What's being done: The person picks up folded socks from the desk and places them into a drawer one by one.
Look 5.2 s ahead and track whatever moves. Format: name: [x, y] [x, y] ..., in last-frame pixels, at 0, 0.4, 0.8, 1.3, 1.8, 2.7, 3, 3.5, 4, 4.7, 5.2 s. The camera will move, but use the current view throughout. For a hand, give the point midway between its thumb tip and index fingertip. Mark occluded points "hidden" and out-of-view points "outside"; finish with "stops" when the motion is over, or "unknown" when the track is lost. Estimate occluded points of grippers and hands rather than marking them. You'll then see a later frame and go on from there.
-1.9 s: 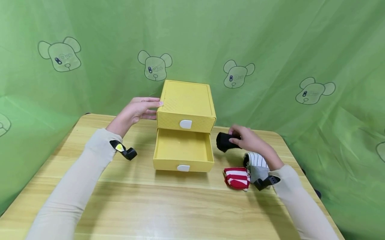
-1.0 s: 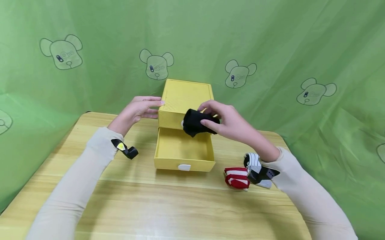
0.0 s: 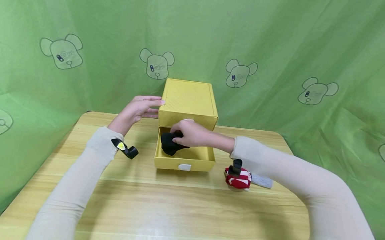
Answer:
red and white striped socks: [238, 179] [238, 179] [238, 179] [238, 179] [238, 179] [238, 179] [238, 179] [237, 178] [237, 177] [235, 166] [228, 143]
right hand: [182, 137] [180, 140] [179, 142] [180, 142] [183, 136] [231, 142] [236, 157] [240, 171] [242, 174] [242, 164] [233, 142]

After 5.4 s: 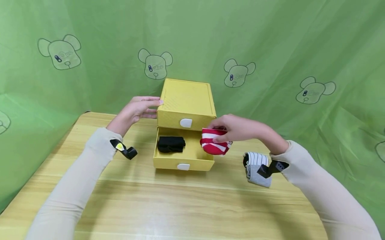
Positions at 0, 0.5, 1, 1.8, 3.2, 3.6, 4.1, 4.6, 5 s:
red and white striped socks: [215, 141] [199, 146] [196, 149] [193, 149] [195, 144] stops
yellow drawer with white handle: [183, 156] [183, 156] [183, 156] [183, 156] [183, 156] [183, 156] [183, 156] [183, 152] [182, 145]
right hand: [220, 139] [206, 141] [204, 144] [199, 143] [184, 171] [186, 183] [189, 169] [188, 165] [188, 154]

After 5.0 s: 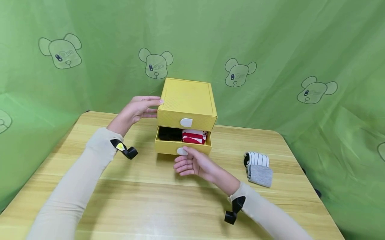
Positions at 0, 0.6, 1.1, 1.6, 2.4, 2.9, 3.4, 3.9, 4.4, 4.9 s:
yellow drawer with white handle: [183, 145] [184, 137] [185, 134] [181, 136] stops
yellow drawer with white handle: hidden [172, 146] [172, 146] [172, 146] [181, 147] [181, 147] [181, 152] [181, 160] stops
right hand: [189, 154] [190, 141] [190, 139] [190, 142] [191, 151] [190, 152] [190, 159] [189, 171] [192, 181] [230, 147]

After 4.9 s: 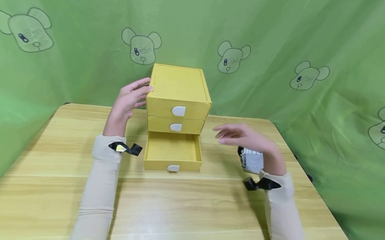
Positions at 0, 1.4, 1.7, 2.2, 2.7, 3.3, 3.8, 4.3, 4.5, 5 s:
white socks with thin black stripes: [248, 151] [250, 147] [248, 144] [246, 129] [230, 123] [186, 134] [167, 141] [162, 147] [162, 148] [160, 150]
right hand: [226, 137] [256, 144] [256, 138] [255, 125] [240, 119] [197, 129] [175, 136] [168, 141] stops

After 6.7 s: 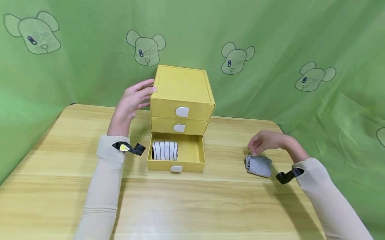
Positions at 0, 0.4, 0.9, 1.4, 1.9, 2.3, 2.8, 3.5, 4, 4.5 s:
gray folded socks: [259, 166] [258, 166] [257, 166] [243, 160] [222, 145] [201, 140] [192, 145] [189, 150] [187, 152] [187, 153]
right hand: [258, 152] [262, 160] [263, 163] [250, 157] [231, 142] [210, 136] [200, 142] [199, 146] [197, 148] [195, 146]

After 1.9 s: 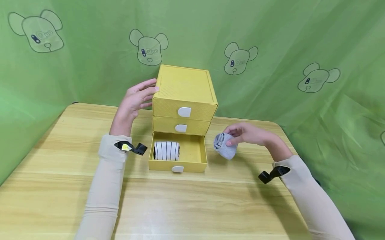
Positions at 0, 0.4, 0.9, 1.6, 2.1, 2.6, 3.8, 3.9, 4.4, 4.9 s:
gray folded socks: [225, 145] [204, 140] [195, 145] [192, 150] stops
right hand: [233, 142] [213, 137] [202, 142] [201, 147] [198, 148] [197, 147] [183, 169] [183, 176] [190, 177] [189, 171]

